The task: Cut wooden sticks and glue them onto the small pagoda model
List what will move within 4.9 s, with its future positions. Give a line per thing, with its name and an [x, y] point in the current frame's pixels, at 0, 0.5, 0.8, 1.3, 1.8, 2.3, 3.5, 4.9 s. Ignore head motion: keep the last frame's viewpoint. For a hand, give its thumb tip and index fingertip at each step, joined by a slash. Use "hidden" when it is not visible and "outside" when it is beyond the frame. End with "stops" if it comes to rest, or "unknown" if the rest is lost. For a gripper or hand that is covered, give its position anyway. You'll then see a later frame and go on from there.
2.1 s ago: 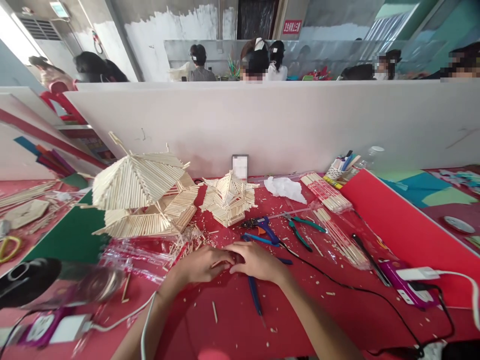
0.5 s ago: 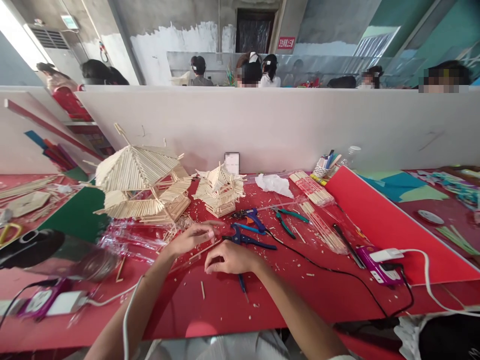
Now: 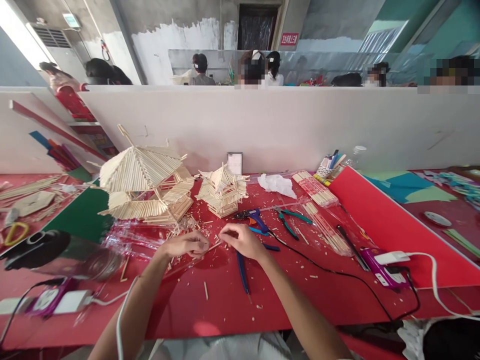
left hand: [209, 252]/[193, 256] [213, 277]/[202, 275] [211, 225]/[209, 235] [213, 245]/[206, 259] [217, 228]/[216, 238] [224, 257]/[212, 268] [207, 235]/[202, 242] [212, 239]/[214, 229]
right hand: [218, 238]/[217, 240] [208, 248]/[197, 243] [207, 274]/[209, 288] [211, 249]/[206, 248] [215, 270]/[216, 281] [229, 230]/[215, 225] [221, 228]/[213, 228] [217, 238]/[213, 232]

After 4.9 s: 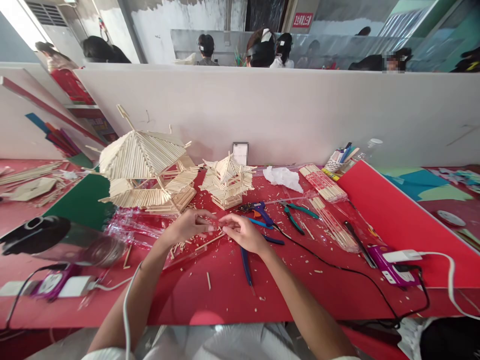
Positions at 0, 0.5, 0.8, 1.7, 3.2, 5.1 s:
left hand: [216, 230]/[217, 220] [210, 211]/[223, 217] [211, 212]/[228, 223] [228, 238]/[229, 236] [234, 239]/[233, 238] [224, 237]/[226, 242]
right hand: [221, 229]/[217, 223] [217, 229]/[214, 229] [216, 227]/[216, 229] [227, 226]/[227, 230] [235, 222]/[208, 225] [207, 273]/[215, 268]

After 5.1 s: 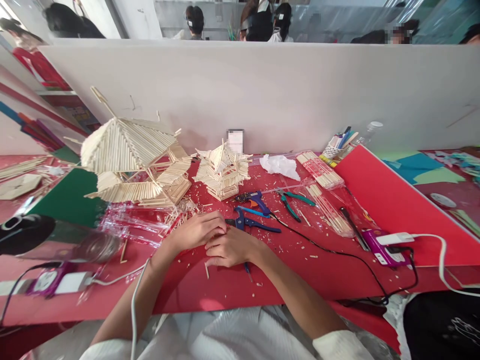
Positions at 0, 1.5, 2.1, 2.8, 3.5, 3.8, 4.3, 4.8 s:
dark blue ratchet cutter: [243, 225] [243, 225] [241, 227] [247, 219] [234, 219] [231, 219] [229, 219] [230, 223]
thin wooden stick: hidden [220, 217] [218, 226] [216, 224] [212, 224] [210, 224] [207, 224] [206, 230]
left hand: [219, 229]/[223, 233] [222, 217]/[223, 218] [224, 220]/[226, 207] [221, 217]/[225, 206] [217, 216]/[222, 205] [216, 217]/[222, 207] [213, 217]/[220, 208] [212, 212]/[216, 214]
right hand: [204, 264]/[212, 258] [229, 217]/[221, 218] [233, 225]/[244, 218] [248, 223]/[242, 216] [233, 221]/[230, 221] [233, 220]/[231, 223] [230, 219]/[231, 222] [226, 224]/[235, 224]

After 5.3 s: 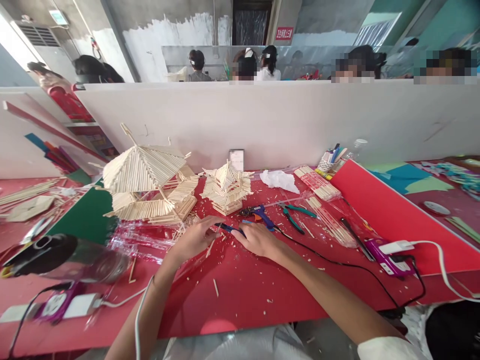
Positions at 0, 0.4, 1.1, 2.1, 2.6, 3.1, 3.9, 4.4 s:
dark blue ratchet cutter: [235, 231] [236, 235] [238, 234] [247, 240] [245, 243] stops
thin wooden stick: [212, 243] [215, 249] [217, 247] [220, 258] stops
left hand: [218, 233]/[228, 222] [221, 237]/[229, 229] [222, 234]/[230, 228] [210, 231]/[223, 229] [216, 229]/[223, 232] [216, 226]/[222, 228] stops
right hand: [233, 231]/[239, 235] [234, 235]/[241, 238] [236, 234]/[247, 239] [247, 244]/[255, 233] [247, 230]/[255, 227] [264, 212]/[267, 217] [255, 212]/[261, 222] [252, 209]/[259, 220]

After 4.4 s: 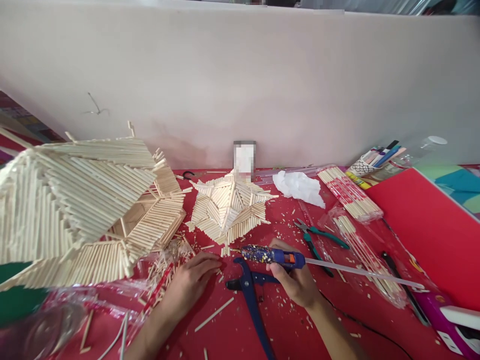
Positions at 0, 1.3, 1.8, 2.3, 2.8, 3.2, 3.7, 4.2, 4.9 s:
blue hot glue gun: [274, 257] [273, 255] [282, 255] [272, 238] [268, 234] stops
tiny cut wooden stick piece: hidden hidden hidden hidden [223, 284] [226, 290] [224, 285] [225, 280] [229, 251]
left hand: [214, 265]/[222, 266] [212, 263]/[218, 259] [213, 264]/[218, 261] [211, 267]/[217, 267] [221, 282]/[224, 282] [225, 286]/[226, 286] [225, 284]/[219, 282] [219, 282]/[221, 283] [210, 276]/[216, 265]
right hand: [266, 259]/[276, 272] [271, 258]/[273, 268] [274, 271]/[277, 272] [278, 254]/[279, 253] [257, 270]/[257, 262] [232, 295]/[227, 293] [230, 294]/[221, 286] [233, 287]/[224, 285] [237, 257]/[226, 257]

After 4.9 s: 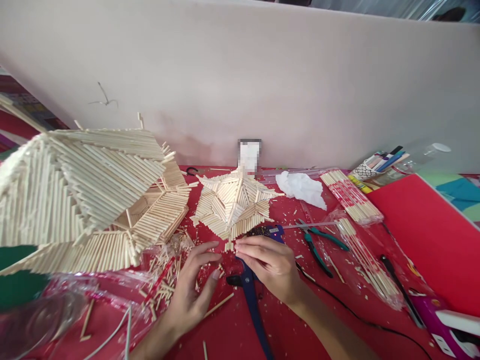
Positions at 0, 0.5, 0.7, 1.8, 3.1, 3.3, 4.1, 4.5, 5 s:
small wooden stick pagoda model: [235, 204] [235, 204] [235, 204] [235, 204] [241, 206] [242, 210] [244, 224] [245, 225] [249, 232]
left hand: [213, 270]/[219, 259] [216, 275]/[226, 258] [217, 274]/[227, 258] [212, 272]/[223, 263] [215, 223]/[212, 206] [217, 235]/[213, 213] [222, 237]/[215, 211] [222, 237]/[217, 214] [199, 229]/[193, 210]
right hand: [241, 252]/[231, 251] [238, 251]/[231, 241] [238, 252]/[230, 242] [248, 252]/[243, 244] [278, 271]/[260, 257] [288, 236]/[276, 224] [267, 233]/[260, 227] [277, 232]/[270, 228] [275, 229]/[269, 226]

